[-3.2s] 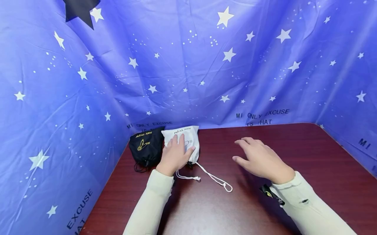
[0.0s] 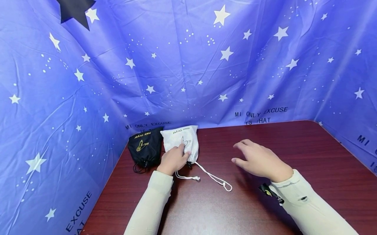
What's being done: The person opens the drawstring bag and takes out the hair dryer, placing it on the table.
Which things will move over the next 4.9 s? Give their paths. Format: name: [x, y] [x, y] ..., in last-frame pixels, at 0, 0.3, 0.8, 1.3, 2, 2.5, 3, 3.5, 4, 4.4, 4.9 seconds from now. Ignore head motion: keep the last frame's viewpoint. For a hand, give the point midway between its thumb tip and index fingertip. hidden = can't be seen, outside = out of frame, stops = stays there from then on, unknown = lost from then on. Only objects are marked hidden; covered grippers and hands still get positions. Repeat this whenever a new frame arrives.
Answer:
white drawstring bag: [181, 144] [181, 144] [182, 144] [183, 145] [185, 146] [188, 147] [192, 149] [196, 152] [199, 153] [201, 154] [203, 156]
left hand: [191, 149] [192, 149] [192, 150] [194, 151] [197, 154] [200, 157] [205, 160] [209, 161] [213, 164] [215, 165] [218, 169]
right hand: [239, 154] [238, 154] [238, 155] [233, 154] [230, 156] [227, 155] [227, 155] [227, 154] [226, 155] [223, 156] [222, 157]

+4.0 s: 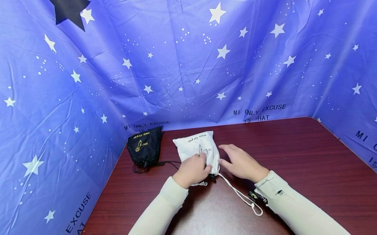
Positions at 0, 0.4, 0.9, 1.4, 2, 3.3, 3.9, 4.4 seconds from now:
white drawstring bag: [198, 152] [200, 154] [201, 155] [201, 156] [202, 155] [204, 156] [209, 158] [208, 158]
left hand: [211, 162] [213, 164] [216, 168] [219, 171] [212, 168] [204, 156] [207, 157] [207, 157]
right hand: [224, 153] [222, 155] [221, 155] [220, 156] [221, 159] [225, 163] [230, 168] [231, 170]

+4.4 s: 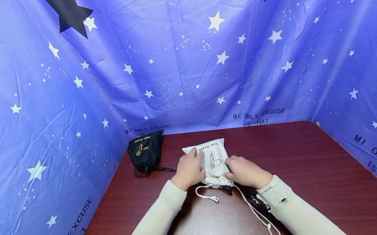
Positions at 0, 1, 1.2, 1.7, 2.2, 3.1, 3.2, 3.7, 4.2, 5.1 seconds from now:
left hand: [207, 160] [207, 160] [207, 160] [209, 161] [213, 180] [220, 186] [220, 186] [218, 185] [217, 181] [217, 170]
right hand: [231, 173] [232, 173] [232, 173] [233, 173] [238, 181] [237, 184] [237, 184] [237, 182] [238, 178] [235, 166]

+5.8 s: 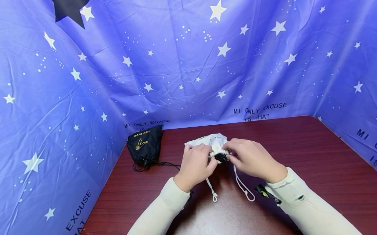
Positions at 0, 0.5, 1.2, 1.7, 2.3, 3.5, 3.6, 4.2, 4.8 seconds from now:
right hand: [230, 154] [229, 152] [232, 155] [234, 154] [235, 154] [238, 153] [238, 153] [239, 154] [236, 152]

